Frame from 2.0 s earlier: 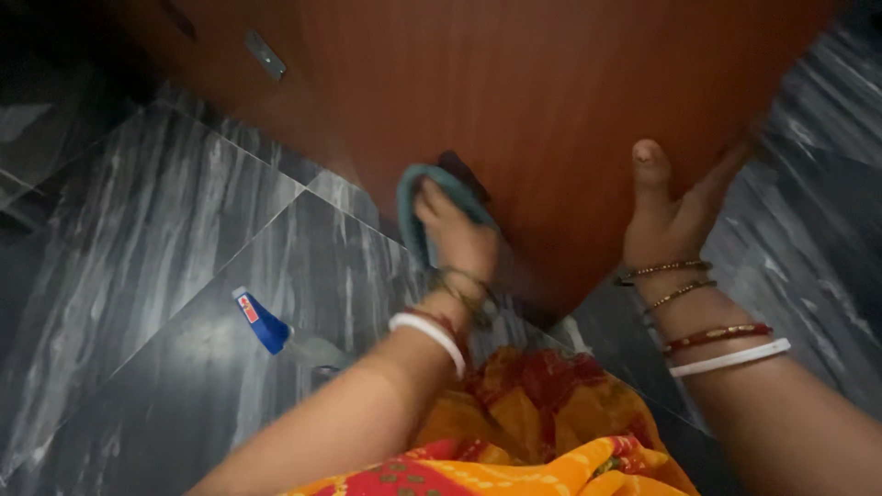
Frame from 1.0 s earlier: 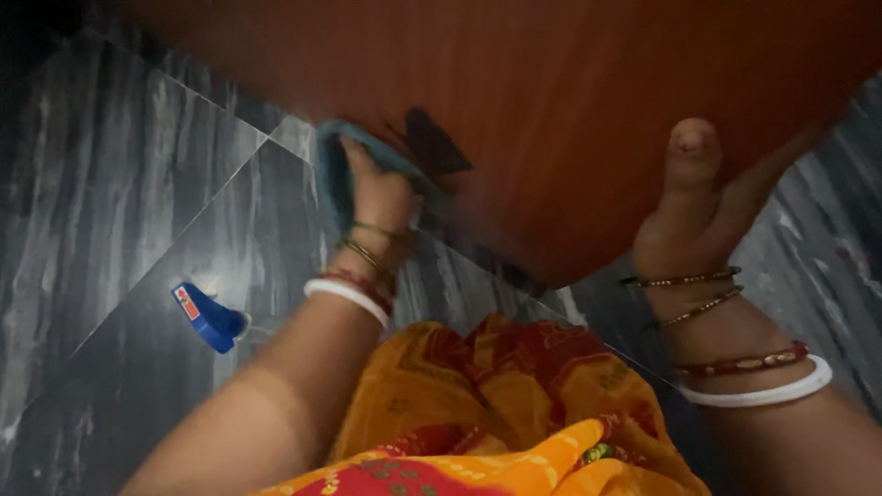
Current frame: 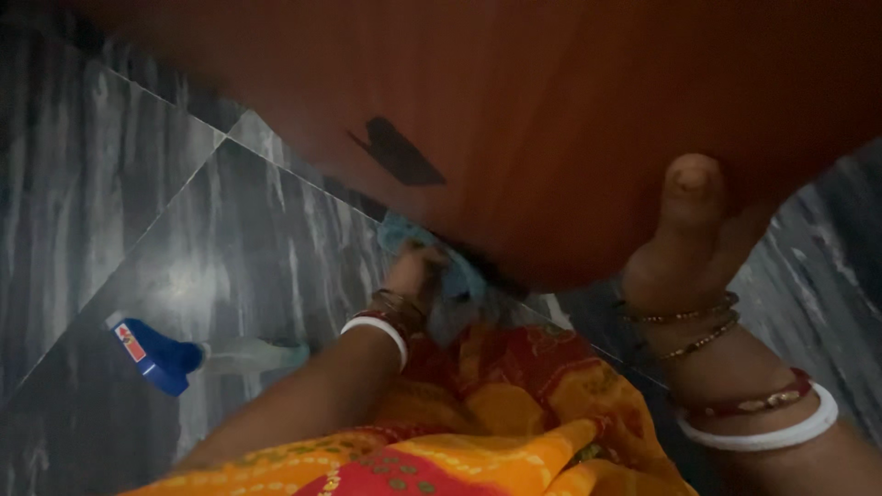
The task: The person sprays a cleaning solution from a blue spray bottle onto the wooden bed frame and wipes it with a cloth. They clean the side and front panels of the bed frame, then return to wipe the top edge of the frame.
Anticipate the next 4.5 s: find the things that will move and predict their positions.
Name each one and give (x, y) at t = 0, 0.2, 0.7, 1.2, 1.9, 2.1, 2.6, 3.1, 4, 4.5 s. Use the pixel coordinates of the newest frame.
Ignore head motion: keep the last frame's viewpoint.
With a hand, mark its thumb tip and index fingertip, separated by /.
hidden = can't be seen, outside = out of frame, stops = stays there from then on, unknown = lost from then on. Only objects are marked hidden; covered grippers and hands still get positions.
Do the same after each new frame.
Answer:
teal cleaning cloth: (444, 270) (419, 244) (427, 256) (491, 237) (361, 198) (361, 205) (474, 270) (347, 189) (503, 281) (332, 166)
left hand: (432, 256)/(437, 251) (392, 210)/(406, 209) (384, 218)/(388, 201) (433, 180)/(431, 191) (329, 164)/(300, 154) (342, 170)/(320, 150) (478, 275)/(466, 255) (371, 189)/(360, 179) (476, 249)/(475, 242) (373, 177)/(368, 171)
right hand: (679, 183)/(761, 114) (671, 185)/(787, 109) (687, 182)/(809, 109) (676, 178)/(793, 100) (677, 181)/(783, 102) (671, 179)/(779, 104) (656, 182)/(758, 103) (677, 181)/(752, 117) (661, 170)/(720, 115) (667, 184)/(775, 109)

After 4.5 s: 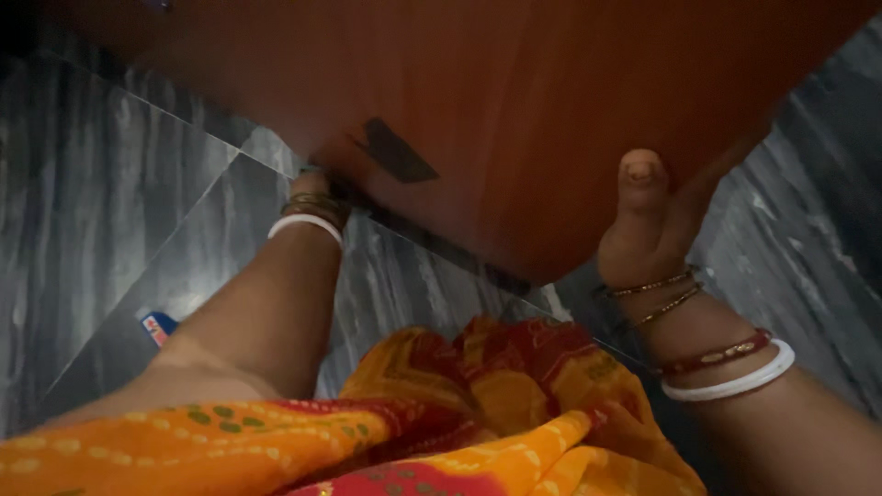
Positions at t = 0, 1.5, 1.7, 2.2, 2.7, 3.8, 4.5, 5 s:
teal cleaning cloth: (314, 171) (506, 276) (470, 267) (319, 180) (470, 260) (389, 201) (512, 247) (481, 270)
left hand: (357, 180)/(351, 173) (474, 249)/(469, 242) (457, 229)/(452, 223) (414, 218)/(405, 210) (451, 215)/(443, 208) (419, 219)/(406, 212) (510, 245)/(513, 244) (446, 213)/(468, 208)
right hand: (639, 176)/(743, 95) (625, 168)/(722, 90) (619, 164)/(721, 96) (598, 159)/(714, 94) (594, 166)/(703, 94) (592, 187)/(697, 112) (583, 180)/(694, 104) (575, 189)/(679, 105)

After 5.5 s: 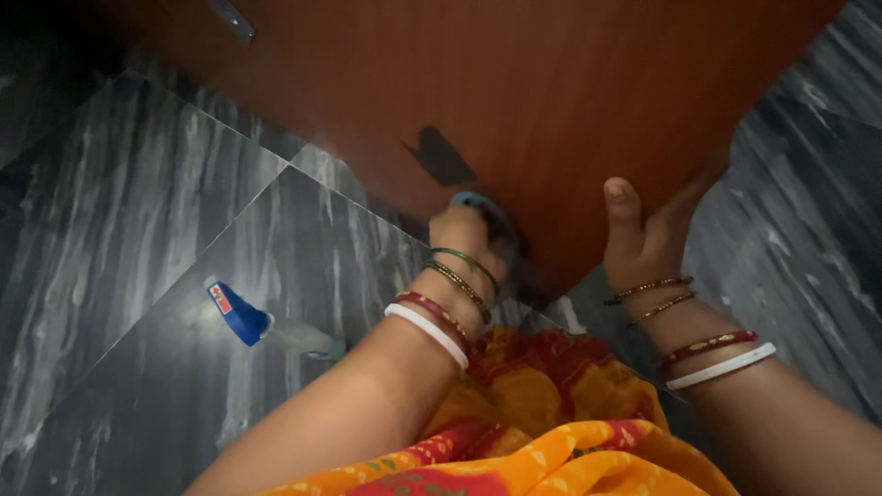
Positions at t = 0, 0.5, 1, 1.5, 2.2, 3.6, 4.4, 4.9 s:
teal cleaning cloth: (491, 227) (462, 282) (441, 203) (424, 234) (421, 192) (389, 208) (317, 146) (339, 172)
left hand: (459, 196)/(477, 191) (425, 213)/(441, 205) (416, 174)/(430, 163) (405, 196)/(418, 185) (403, 161)/(416, 155) (354, 142)/(373, 133) (315, 135)/(319, 137) (299, 144)/(318, 143)
right hand: (613, 191)/(709, 135) (612, 203)/(701, 141) (618, 203)/(701, 147) (631, 208)/(698, 155) (621, 203)/(687, 150) (615, 198)/(675, 147) (608, 209)/(677, 159) (601, 222)/(635, 173)

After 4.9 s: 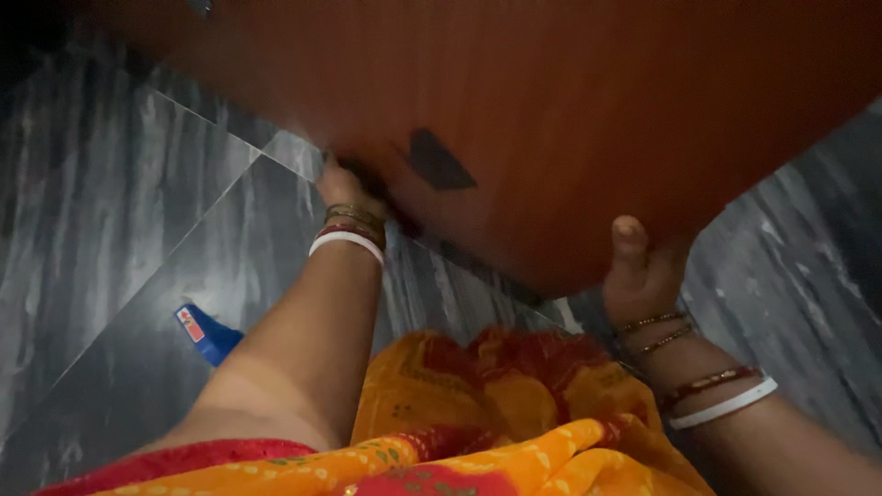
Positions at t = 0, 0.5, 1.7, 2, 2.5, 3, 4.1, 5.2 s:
teal cleaning cloth: (361, 176) hidden (323, 182) (312, 156) (270, 90) (342, 254) (233, 161) outside
spray bottle with blue trigger head: (214, 339) (214, 339) (214, 339) (214, 339) (214, 339) (214, 339) (279, 267) (230, 230)
right hand: (621, 229)/(655, 183) (598, 231)/(680, 178) (604, 228)/(631, 190) (601, 221)/(643, 175) (591, 224)/(682, 171) (500, 270)/(549, 265) (193, 68)/(221, 106) outside

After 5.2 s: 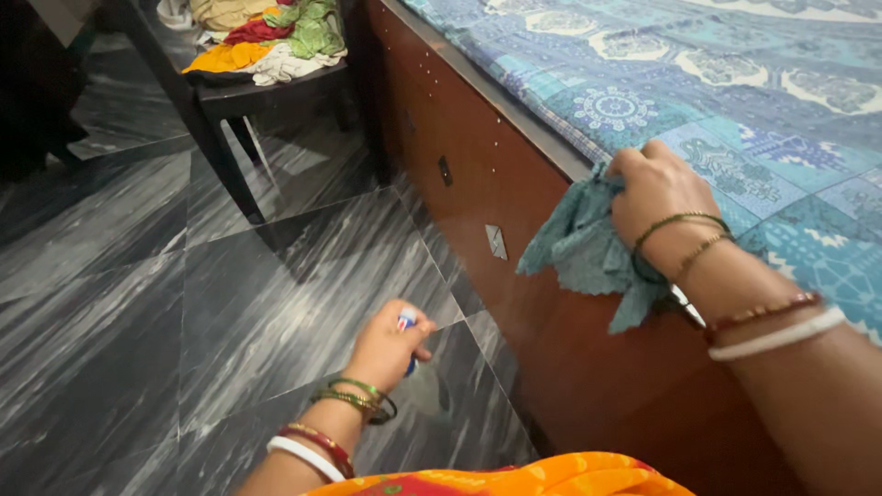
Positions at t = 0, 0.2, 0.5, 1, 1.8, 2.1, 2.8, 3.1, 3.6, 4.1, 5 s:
teal cleaning cloth: (590, 242) (588, 223) (611, 213) (598, 247) (568, 239) (610, 260) (542, 247) (543, 185) (571, 192) (557, 217) (531, 172)
spray bottle with blue trigger head: (420, 365) (425, 338) (451, 300) (461, 211) (493, 255) (533, 269) (577, 256) (582, 249) (623, 231) (611, 243) (595, 265)
left hand: (427, 327)/(422, 324) (441, 298)/(441, 282) (484, 243)/(489, 216) (523, 152)/(506, 121) (545, 174)/(528, 171) (574, 170)/(549, 189) (543, 155)/(559, 160) (559, 211)/(540, 178) (608, 247)/(577, 187) (565, 229)/(544, 191) (523, 160)/(519, 104)
right hand: (632, 193)/(616, 172) (628, 173)/(608, 159) (645, 163)/(618, 151) (646, 212)/(619, 198) (567, 184)/(562, 164) (560, 191)/(569, 171) (572, 207)/(578, 173) (595, 195)/(594, 164) (628, 172)/(618, 135) (580, 189)/(590, 184) (556, 239)/(565, 234)

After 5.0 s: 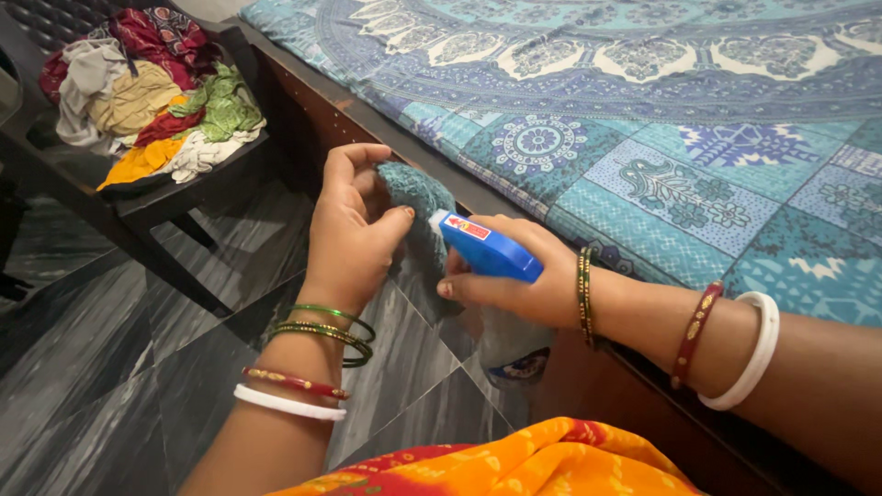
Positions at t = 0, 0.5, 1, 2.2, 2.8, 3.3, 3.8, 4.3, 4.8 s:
teal cleaning cloth: (420, 220) (419, 238) (413, 232) (490, 219) (415, 191) (463, 227) (473, 237) (559, 267) (535, 260)
spray bottle with blue trigger head: (507, 303) (512, 301) (515, 305) (468, 350) (464, 349) (456, 352) (460, 370) (488, 384) (477, 384)
left hand: (408, 209)/(389, 155) (401, 211)/(393, 168) (381, 204)/(361, 157) (510, 213)/(500, 204) (431, 152)/(423, 150) (480, 197)/(472, 192) (493, 207)/(485, 200) (559, 269)/(574, 250) (544, 246)/(552, 232)
right hand: (447, 293)/(461, 281) (456, 291)/(472, 283) (457, 303)/(471, 290) (464, 396)/(439, 336) (461, 395)/(443, 338) (455, 401)/(421, 333) (463, 412)/(425, 345) (479, 441)/(447, 387) (481, 442)/(454, 388)

